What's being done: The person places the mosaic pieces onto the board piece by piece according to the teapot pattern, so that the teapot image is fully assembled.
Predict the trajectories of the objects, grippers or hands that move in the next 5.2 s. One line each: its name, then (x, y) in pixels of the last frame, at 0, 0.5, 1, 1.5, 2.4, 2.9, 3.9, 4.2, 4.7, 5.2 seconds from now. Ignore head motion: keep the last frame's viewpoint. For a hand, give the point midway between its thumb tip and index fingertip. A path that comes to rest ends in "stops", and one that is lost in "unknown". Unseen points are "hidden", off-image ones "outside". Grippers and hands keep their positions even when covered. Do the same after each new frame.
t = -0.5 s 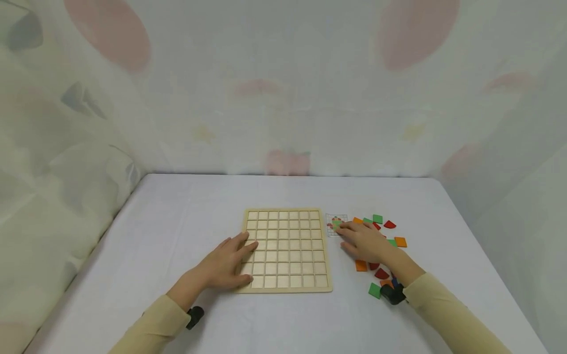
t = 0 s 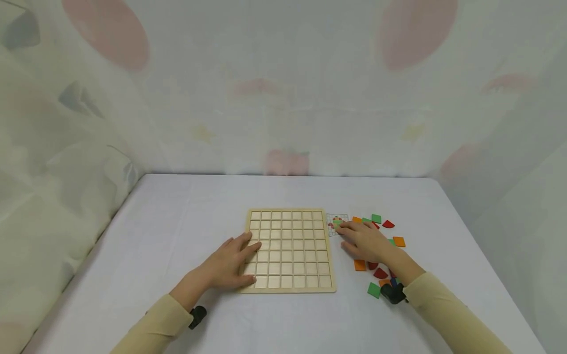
blue semicircle tile: (393, 281) (393, 281) (393, 281) (393, 281) (393, 281) (394, 282) (394, 279) (387, 270) (369, 255) (338, 240)
left hand: (250, 262) (241, 250) stops
right hand: (333, 238) (337, 237) (357, 224) (380, 231) (390, 284) (387, 286) (388, 283) (382, 276) (364, 261) (332, 245)

